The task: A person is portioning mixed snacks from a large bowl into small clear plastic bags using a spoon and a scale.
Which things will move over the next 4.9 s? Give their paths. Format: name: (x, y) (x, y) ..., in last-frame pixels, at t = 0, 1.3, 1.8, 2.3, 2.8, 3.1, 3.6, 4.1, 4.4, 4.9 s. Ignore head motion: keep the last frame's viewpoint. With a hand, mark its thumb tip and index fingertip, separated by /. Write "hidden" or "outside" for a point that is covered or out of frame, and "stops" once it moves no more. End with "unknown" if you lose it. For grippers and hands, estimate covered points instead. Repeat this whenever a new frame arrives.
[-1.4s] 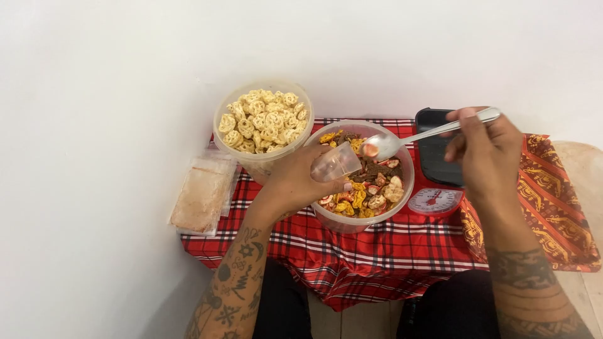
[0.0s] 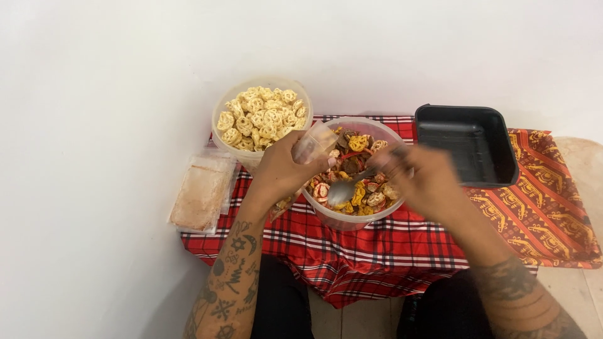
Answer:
metal spoon: (362, 176) (386, 149) (363, 158) (390, 147) (430, 132) (368, 163) (361, 171) (402, 140) (366, 189) (380, 214)
small clear zip bag with snacks: (307, 155) (309, 157) (312, 157) (318, 157) (325, 165) (343, 173) (338, 170) (310, 152) (291, 150) (353, 165)
left hand: (331, 165)/(314, 139) (333, 168)/(316, 142) (336, 170)/(317, 144) (340, 176)/(323, 145) (339, 186)/(322, 152) (361, 195)/(347, 158) (360, 192)/(351, 159) (335, 154)/(326, 134) (294, 125)/(290, 106) (315, 133)/(370, 139)
right hand: (380, 159)/(377, 161) (397, 137)/(395, 139) (369, 157)/(361, 158) (414, 129)/(406, 136) (465, 112)/(451, 116) (381, 150)/(371, 155) (378, 159)/(369, 165) (425, 131)/(421, 131) (370, 197)/(366, 179) (378, 163)/(361, 164)

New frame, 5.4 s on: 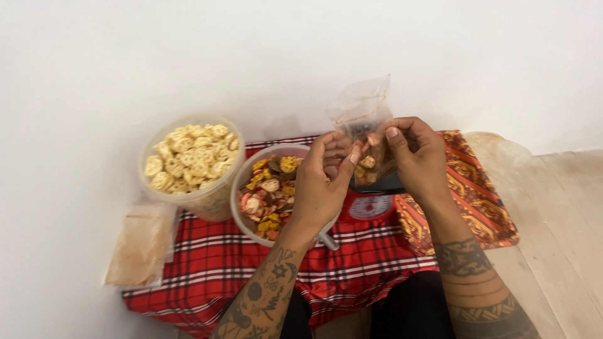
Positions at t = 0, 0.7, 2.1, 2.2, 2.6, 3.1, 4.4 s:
small clear zip bag with snacks: (366, 135) (375, 143) (375, 143) (375, 143) (372, 145) (379, 127) (367, 172)
left hand: (357, 154)/(343, 134) (349, 142)/(325, 125) (323, 131)/(343, 135) (327, 131)/(346, 135) (331, 129)/(349, 140) (362, 140)/(365, 124) (290, 125)/(328, 125)
right hand: (388, 130)/(382, 128) (408, 133)/(416, 120) (416, 121)/(400, 123) (418, 121)/(400, 124) (414, 120)/(392, 124) (398, 133)/(403, 114) (428, 138)/(416, 124)

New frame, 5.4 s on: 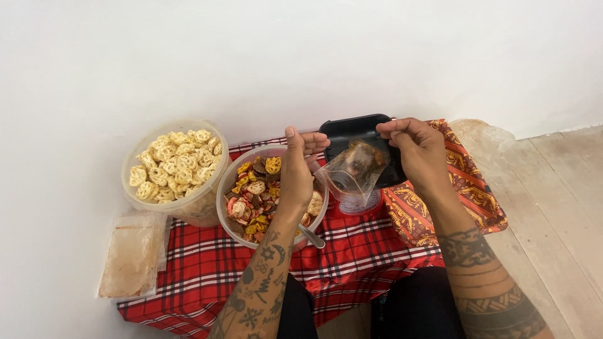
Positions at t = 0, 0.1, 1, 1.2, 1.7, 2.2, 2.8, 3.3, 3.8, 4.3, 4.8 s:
metal spoon: (301, 229) (301, 229) (301, 229) (301, 229) (301, 229) (301, 229) (301, 229) (303, 230) (293, 198) (294, 191) (304, 184)
small clear zip bag with snacks: (354, 170) (354, 170) (354, 169) (352, 153) (300, 156) (246, 168) (226, 177) (232, 176) (243, 182) (236, 189) (250, 198)
left hand: (286, 131)/(327, 139) (287, 132)/(328, 140) (325, 168)/(334, 162) (323, 154)/(329, 150) (268, 155)/(265, 143) (267, 200)/(219, 143) (254, 195)/(221, 156) (260, 192)/(232, 159) (262, 202)/(239, 166) (257, 205)/(235, 172) (265, 222)/(241, 190)
right hand: (395, 133)/(381, 127) (394, 134)/(380, 128) (387, 162)/(376, 155) (402, 134)/(391, 129) (325, 150)/(323, 148) (259, 188)/(258, 185) (296, 184)/(292, 180) (324, 260)/(304, 234) (298, 191)/(295, 189) (300, 182)/(302, 179) (315, 163)/(316, 164)

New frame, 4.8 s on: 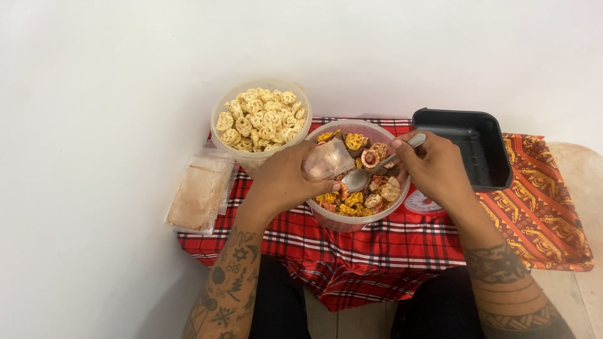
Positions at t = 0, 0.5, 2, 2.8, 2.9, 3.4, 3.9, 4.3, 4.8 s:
metal spoon: (382, 163) (373, 169) (423, 139) (369, 169) (366, 168) (375, 157) (371, 165) (366, 166) (368, 161)
small clear zip bag with snacks: (323, 164) (325, 166) (328, 166) (327, 194) (324, 190) (347, 164) stops
left hand: (336, 189)/(316, 154) (338, 190)/(318, 156) (335, 195)/(324, 145) (339, 164)/(353, 168) (346, 165)/(346, 151) (347, 192)/(338, 147) stops
right hand: (397, 145)/(396, 146) (386, 153)/(386, 149) (447, 121)/(442, 123) (395, 148)/(384, 145) (391, 143)/(383, 143) (400, 135)/(385, 140) (392, 154)/(384, 157) (384, 149)/(374, 153) (388, 147)/(379, 150)

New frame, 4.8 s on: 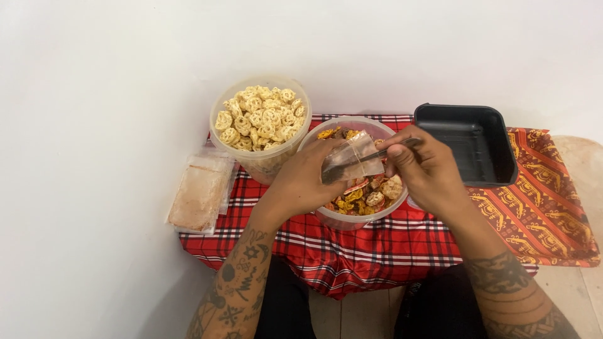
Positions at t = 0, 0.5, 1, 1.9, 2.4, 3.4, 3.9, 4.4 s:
metal spoon: (369, 157) (375, 154) (386, 145) (380, 149) (403, 141) (369, 161) (418, 128) (388, 151)
small clear zip bag with snacks: (344, 163) (344, 162) (342, 156) (332, 177) (326, 182) (338, 165) (326, 160) (321, 157)
left hand: (345, 187)/(342, 143) (342, 186)/(343, 143) (349, 181)/(345, 137) (348, 190)/(347, 156) (347, 181)/(356, 167) (345, 188)/(339, 147) (327, 184)/(328, 148) (337, 182)/(322, 141)
right hand: (390, 143)/(381, 146) (399, 141)/(391, 144) (417, 131)/(406, 134) (414, 137)/(403, 138) (432, 132)/(420, 133) (395, 145)/(382, 150) (459, 108)/(446, 117) (398, 137)/(396, 139)

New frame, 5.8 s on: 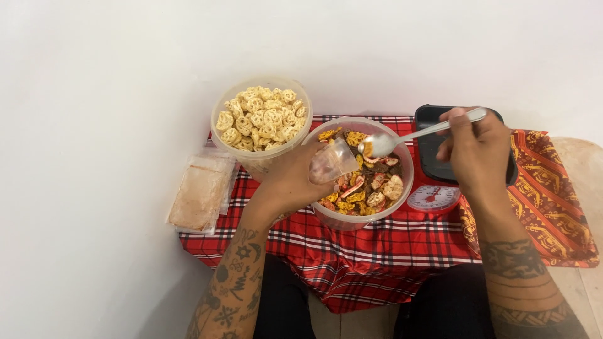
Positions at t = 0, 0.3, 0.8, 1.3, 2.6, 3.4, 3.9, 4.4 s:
metal spoon: (420, 134) (404, 141) (392, 140) (377, 145) (365, 157) (380, 141) (377, 142) (382, 142)
small clear zip bag with snacks: (327, 165) (339, 168) (338, 168) (337, 165) (335, 164) (333, 158) (332, 156) (337, 159)
left hand: (328, 189)/(322, 149) (337, 193)/(337, 155) (343, 189)/(335, 147) (351, 187)/(341, 144) (349, 185)/(337, 145) (350, 177)/(340, 137) (348, 178)/(337, 132) (350, 183)/(342, 138)
right hand: (457, 112)/(445, 118) (443, 117)/(431, 122) (422, 129)/(424, 126) (410, 135)/(407, 137) (383, 148)/(379, 147) (409, 128)/(405, 127) (402, 128)/(394, 127) (409, 129)/(401, 132)

